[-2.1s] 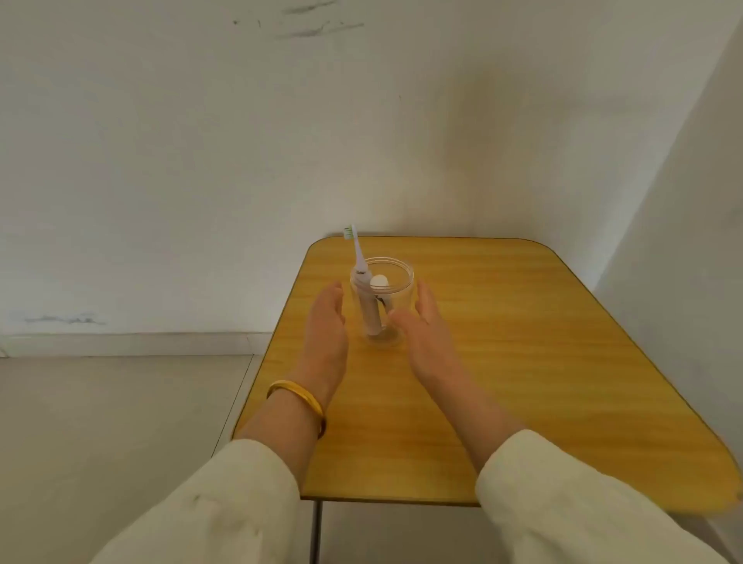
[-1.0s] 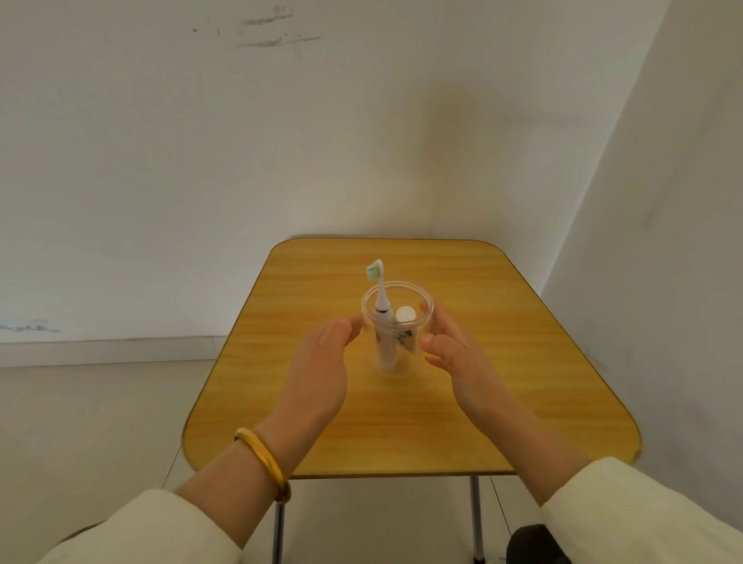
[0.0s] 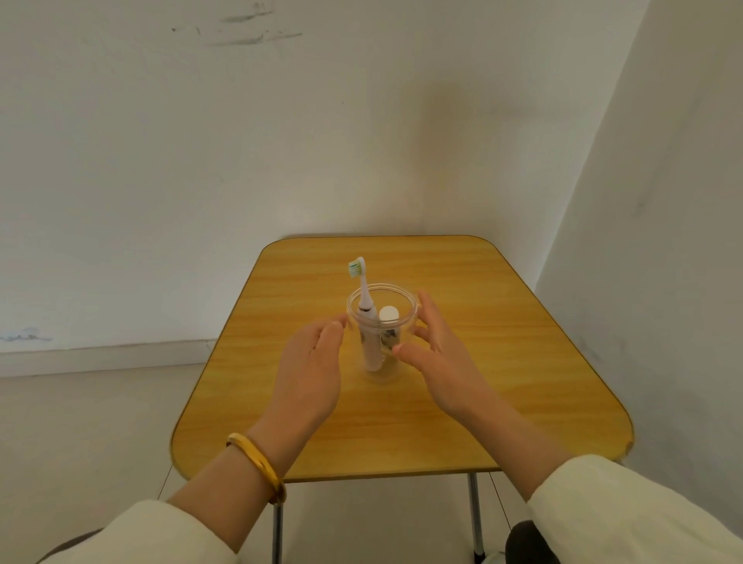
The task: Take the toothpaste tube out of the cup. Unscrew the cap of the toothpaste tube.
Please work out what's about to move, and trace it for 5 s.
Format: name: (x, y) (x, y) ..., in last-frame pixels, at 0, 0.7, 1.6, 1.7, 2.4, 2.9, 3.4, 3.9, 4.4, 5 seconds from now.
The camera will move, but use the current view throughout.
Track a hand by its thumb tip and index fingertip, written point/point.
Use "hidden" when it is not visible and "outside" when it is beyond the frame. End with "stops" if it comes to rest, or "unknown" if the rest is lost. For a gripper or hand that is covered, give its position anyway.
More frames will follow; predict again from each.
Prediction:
toothpaste tube: (390, 337) (390, 337) (388, 336) (388, 335) (384, 321) (381, 302) (433, 251) (445, 373) (408, 359) (399, 366)
white toothpaste cap: (389, 314) (389, 314) hidden hidden hidden (382, 270) (477, 216) (408, 313) (362, 321) (352, 329)
left hand: (330, 322)/(347, 308) (342, 320)/(343, 289) (361, 324)/(356, 286) (359, 326)/(356, 285) (362, 330)/(349, 283) (367, 327)/(351, 282) (365, 329)/(337, 278) (387, 323)/(386, 291) (363, 327)/(366, 312) (353, 340)/(361, 319)
right hand: (393, 344)/(421, 286) (382, 311)/(398, 297) (368, 311)/(413, 309) (372, 308)/(413, 306) (364, 283)/(381, 301) (377, 274)/(380, 279) (474, 222)/(464, 221) (416, 318)/(405, 316) (398, 358)/(385, 364) (400, 379)/(393, 396)

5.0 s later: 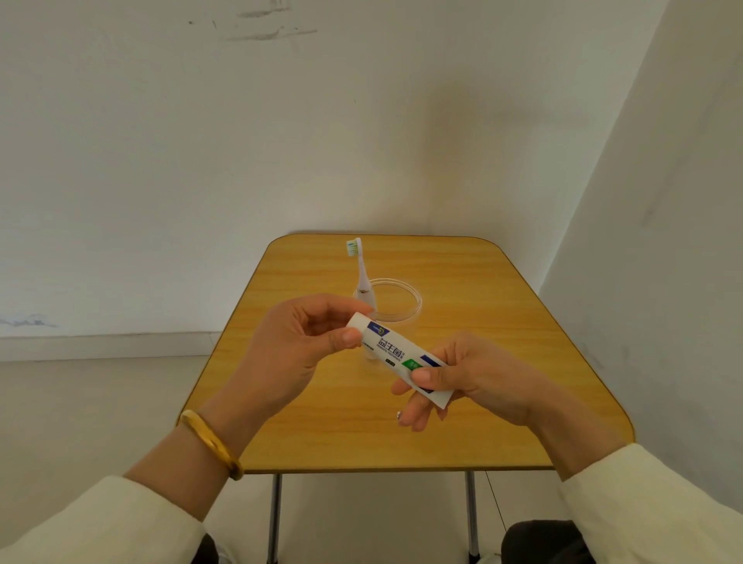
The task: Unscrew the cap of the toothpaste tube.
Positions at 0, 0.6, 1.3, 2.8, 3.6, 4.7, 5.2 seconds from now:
toothpaste tube: (403, 362) (417, 376) (417, 374) (423, 375) (423, 379) stops
white toothpaste cap: (358, 323) (372, 339) (374, 342) (377, 347) (378, 351) stops
left hand: (358, 333)/(366, 314) (372, 349)/(380, 331) (383, 345)/(376, 346) (377, 357)/(391, 333) (386, 352)/(387, 351) (379, 373)/(393, 339) (386, 373)/(395, 334)

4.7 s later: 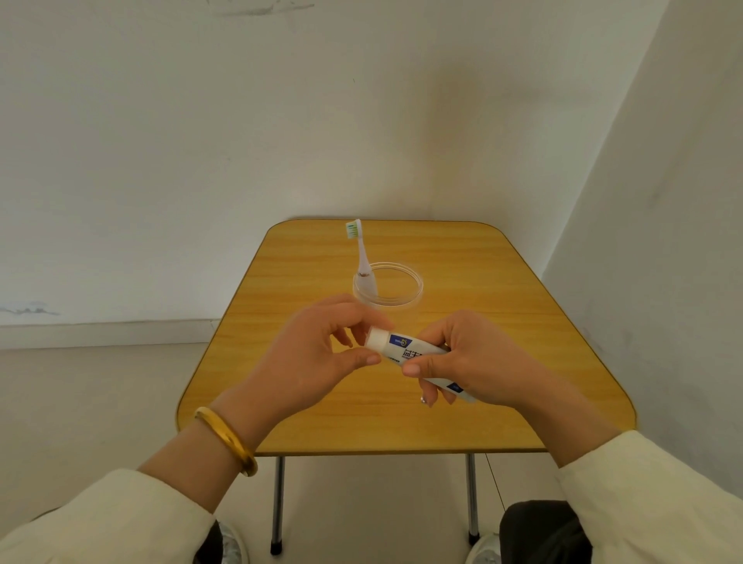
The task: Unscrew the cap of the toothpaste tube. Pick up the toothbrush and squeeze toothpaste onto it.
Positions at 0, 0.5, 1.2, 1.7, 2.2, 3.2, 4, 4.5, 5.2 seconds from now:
white electric toothbrush: (366, 280) (366, 280) (366, 280) (366, 280) (366, 280) (369, 280) (362, 227) (329, 181) (382, 273)
toothpaste tube: (425, 364) (425, 364) (425, 365) (427, 355) (434, 349) (436, 320) (441, 306) (446, 302) (455, 295)
white toothpaste cap: (376, 338) (377, 337) (359, 328) (340, 349) (337, 362) stops
left hand: (380, 356)/(394, 322) (388, 356)/(397, 317) (370, 319)/(374, 334) (347, 358)/(345, 346) (341, 359)/(349, 347) (370, 272)/(365, 255) (358, 217)/(362, 206) (327, 182)/(338, 179) (382, 274)/(385, 284)
right hand: (398, 365)/(406, 375) (398, 366)/(407, 378) (397, 366)/(406, 377) (401, 354)/(408, 365) (406, 344)/(414, 360) (413, 310)/(414, 323) (417, 291)/(414, 302) (432, 276)/(416, 295) (447, 263)/(431, 287)

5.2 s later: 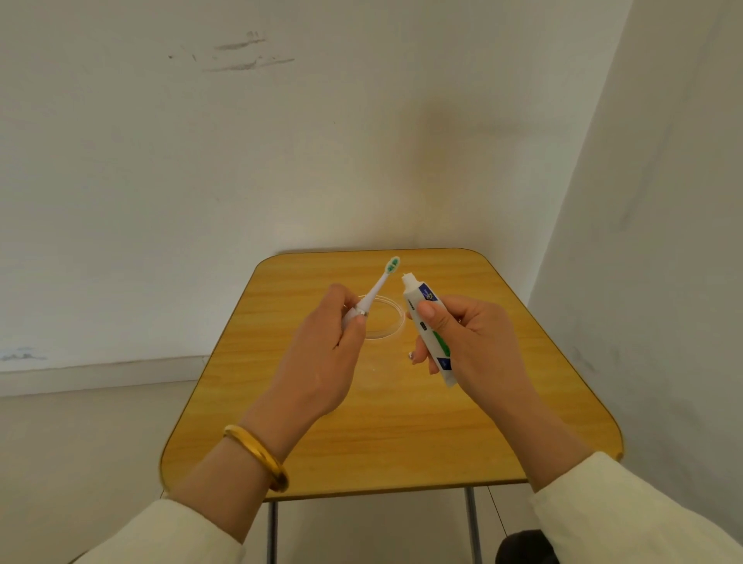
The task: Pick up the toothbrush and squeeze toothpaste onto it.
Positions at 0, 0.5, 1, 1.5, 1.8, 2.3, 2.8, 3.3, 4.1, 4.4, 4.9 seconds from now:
white electric toothbrush: (359, 312) (369, 320) (370, 322) (371, 324) (372, 326) (373, 331) (371, 333) (338, 287) (348, 246) (361, 297) (367, 308)
toothpaste tube: (431, 329) (437, 327) (439, 330) (439, 332) (441, 335) (444, 330) (448, 332) (440, 324) (436, 321) stops
left hand: (360, 311)/(365, 321) (374, 325)/(373, 328) (375, 326)/(375, 330) (375, 330)/(377, 334) (376, 331)/(377, 334) (374, 332)/(378, 338) (371, 333)/(377, 340) (343, 283)/(343, 299) (350, 250)/(353, 240) (367, 286)/(366, 279) (374, 293)/(369, 286)
right hand: (421, 299)/(407, 322) (426, 295)/(415, 322) (428, 297)/(417, 324) (427, 299)/(418, 330) (429, 300)/(423, 332) (433, 298)/(435, 336) (440, 296)/(429, 322) (440, 303)/(423, 301) (432, 302)/(417, 298) stops

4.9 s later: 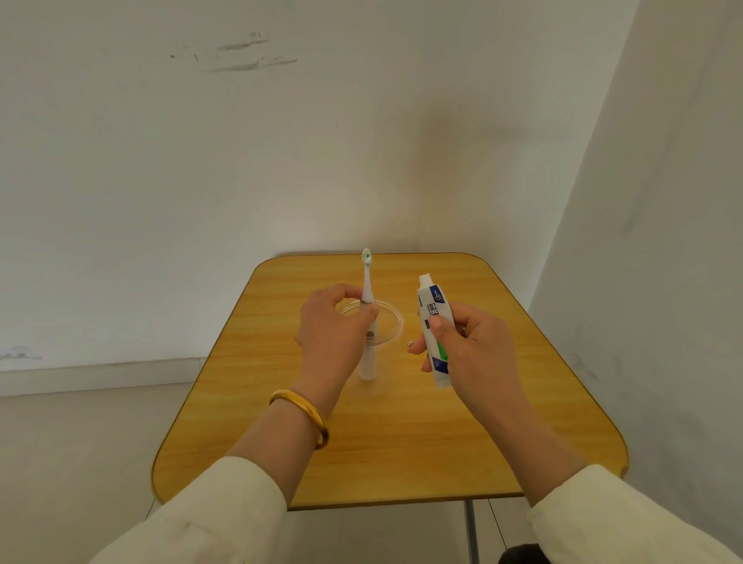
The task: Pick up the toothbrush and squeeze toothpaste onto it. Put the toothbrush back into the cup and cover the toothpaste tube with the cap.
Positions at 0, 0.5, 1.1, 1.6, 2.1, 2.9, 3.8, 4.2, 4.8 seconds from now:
toothpaste tube: (437, 330) (434, 333) (432, 337) (432, 348) (409, 368) (394, 374) (396, 379) stops
white toothpaste cap: (322, 410) (322, 410) (322, 410) (319, 409) (318, 346) (349, 361) (356, 366) (356, 368) (355, 373)
left hand: (375, 298)/(369, 292) (365, 295)/(358, 285) (324, 374)/(321, 370) (332, 398)/(328, 396) (314, 325)/(328, 326) (353, 335)/(357, 342) (360, 351)/(366, 344) (365, 353)/(366, 340) (364, 356)/(367, 350)
right hand: (434, 311)/(420, 310) (430, 313)/(416, 314) (429, 318)/(415, 318) (424, 324)/(412, 326) (395, 342)/(387, 361) (377, 365)/(377, 379) (378, 370)/(378, 383) (376, 373)/(378, 387) (376, 377)/(376, 389)

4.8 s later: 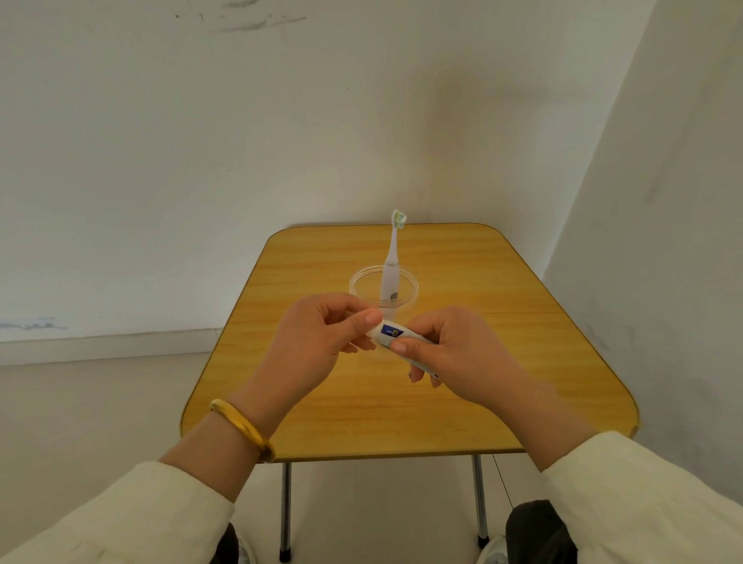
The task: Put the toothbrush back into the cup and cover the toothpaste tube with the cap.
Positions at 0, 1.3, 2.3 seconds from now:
toothpaste tube: (410, 343) (429, 361) (475, 343)
white toothpaste cap: (374, 324) (384, 321) (455, 304)
left hand: (380, 316)/(382, 312) (384, 331)/(392, 300) (432, 369)/(440, 344)
right hand: (391, 338)/(391, 350) (403, 334)/(395, 360) (461, 318)/(457, 334)

